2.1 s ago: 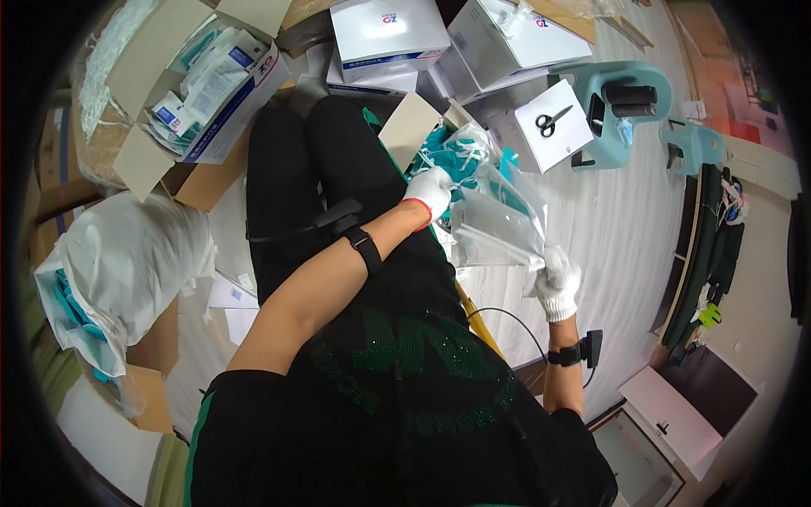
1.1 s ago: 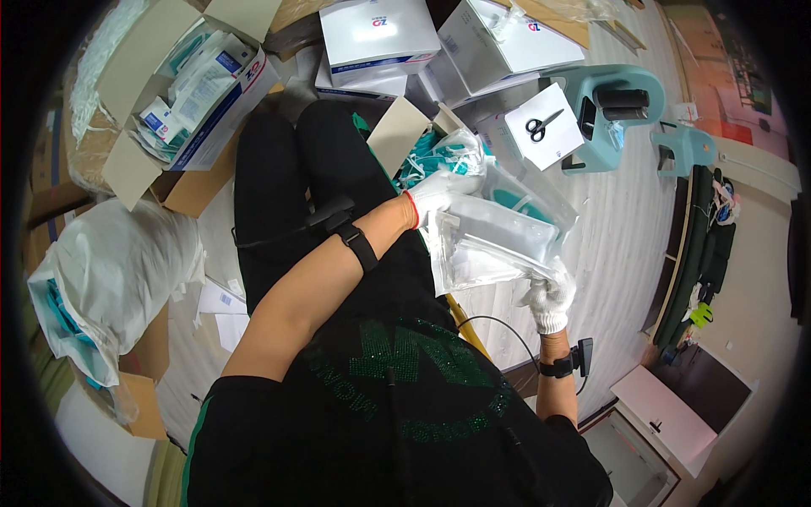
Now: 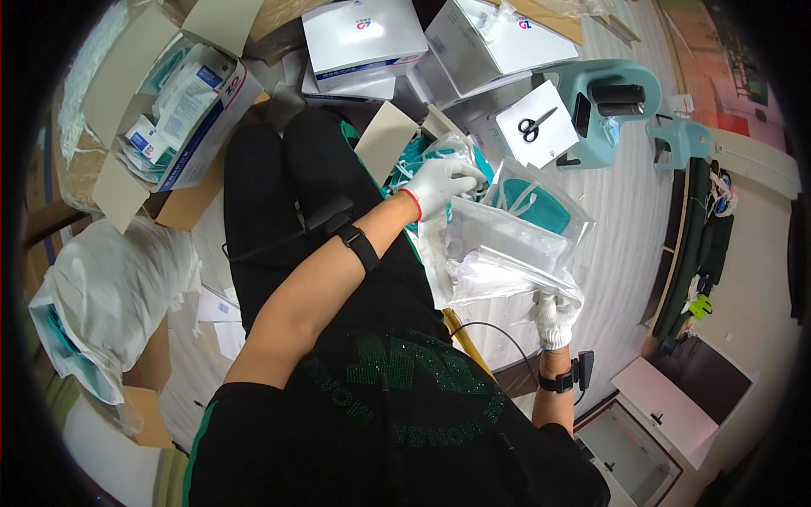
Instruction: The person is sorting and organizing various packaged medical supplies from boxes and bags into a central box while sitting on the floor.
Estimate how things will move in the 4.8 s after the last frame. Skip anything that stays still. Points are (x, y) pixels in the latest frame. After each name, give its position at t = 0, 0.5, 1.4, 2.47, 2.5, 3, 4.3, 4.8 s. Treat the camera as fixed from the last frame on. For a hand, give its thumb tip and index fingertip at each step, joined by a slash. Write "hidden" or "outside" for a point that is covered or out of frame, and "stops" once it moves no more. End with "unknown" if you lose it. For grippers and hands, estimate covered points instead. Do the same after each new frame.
bunch of clear plastic wrappers: (509, 250) (491, 254) (538, 211) hidden hidden hidden hidden hidden
teal face mask: (533, 205) (521, 210) (455, 161) (436, 187) (438, 190) hidden hidden hidden
clear plastic mask wrapper: hidden hidden hidden (458, 157) (458, 157) (458, 168) (479, 226) (505, 238)
teal face mask: hidden hidden hidden hidden hidden (444, 192) (454, 221) (452, 219)
left hand: (476, 182)/(485, 179) (477, 194)/(473, 184) (427, 152)/(430, 161) (408, 161)/(406, 156) (409, 164)/(407, 157) (418, 210)/(417, 195) (442, 198)/(440, 198) (440, 206)/(433, 201)
right hand: (541, 281)/(539, 292) (532, 274)/(533, 280) (570, 254)/(565, 250) (530, 78)/(530, 87) (514, 106)/(515, 117) (477, 169)/(483, 171) (510, 225)/(507, 221) (534, 227)/(531, 229)

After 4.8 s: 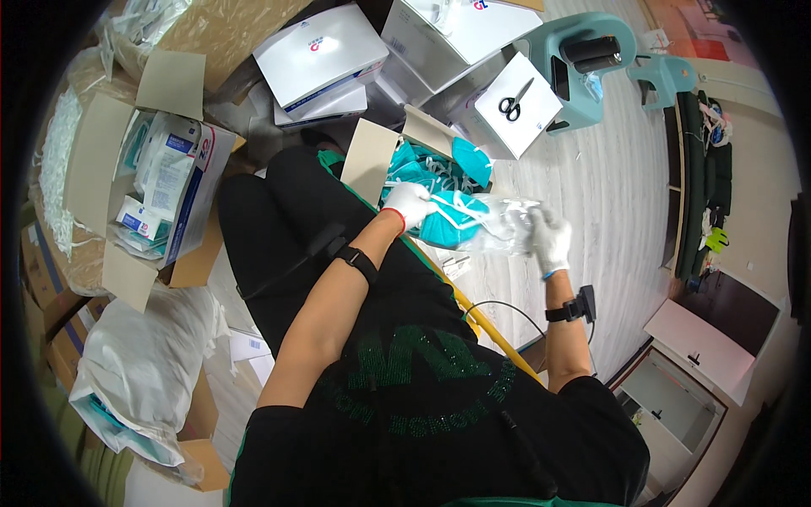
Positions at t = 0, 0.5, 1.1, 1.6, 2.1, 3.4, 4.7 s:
clear plastic mask wrapper: (507, 226) outside hidden hidden hidden hidden hidden
teal face mask: (451, 218) (441, 200) (428, 207) (428, 207) (428, 207) hidden hidden
white mask packet with blue label: (167, 170) (167, 170) (167, 170) (167, 170) (191, 155) (285, 274) (426, 212)
left hand: (436, 209)/(429, 204) (420, 192)/(409, 185) (389, 195)/(394, 188) (191, 206)/(187, 190) (190, 163)/(158, 146) (289, 265)/(254, 248) (385, 170)/(401, 180)
right hand: (533, 210)/(531, 211) (607, 29)/(594, 16) (455, 180)/(469, 156) (457, 220)/(455, 185) (455, 231)/(454, 209) (273, 219)/(271, 203) (471, 240)/(468, 232)

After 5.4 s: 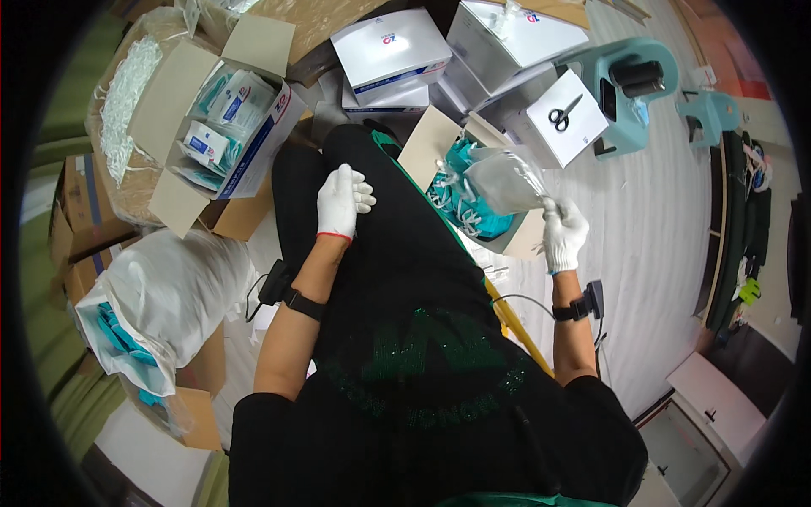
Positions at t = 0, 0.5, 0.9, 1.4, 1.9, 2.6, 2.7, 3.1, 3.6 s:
white mask packet with blue label: (507, 181) (556, 33) outside hidden hidden hidden hidden hidden hidden
teal face mask: (476, 190) (465, 165) stops
white mask packet with blue label: (205, 146) (205, 146) (205, 146) (210, 148) (177, 147) (377, 245) (389, 250) (404, 192) (445, 201)
torn strip of packet: hidden hidden hidden hidden hidden hidden hidden (395, 149) (505, 150)
left hand: (344, 164)/(357, 177) (294, 191)/(301, 193) (217, 188)/(214, 193) (224, 138)/(192, 134) (182, 181)/(153, 152) (382, 228)/(357, 217) (392, 230)/(371, 219) (408, 191)/(390, 200) (412, 155)/(430, 166)
right hand: (550, 205)/(550, 208) (588, 75)/(577, 83) outside outside (373, 42)/(367, 24) (376, 209)/(369, 212) (381, 213)/(378, 219) (390, 132)/(391, 146) (524, 146)/(510, 128)

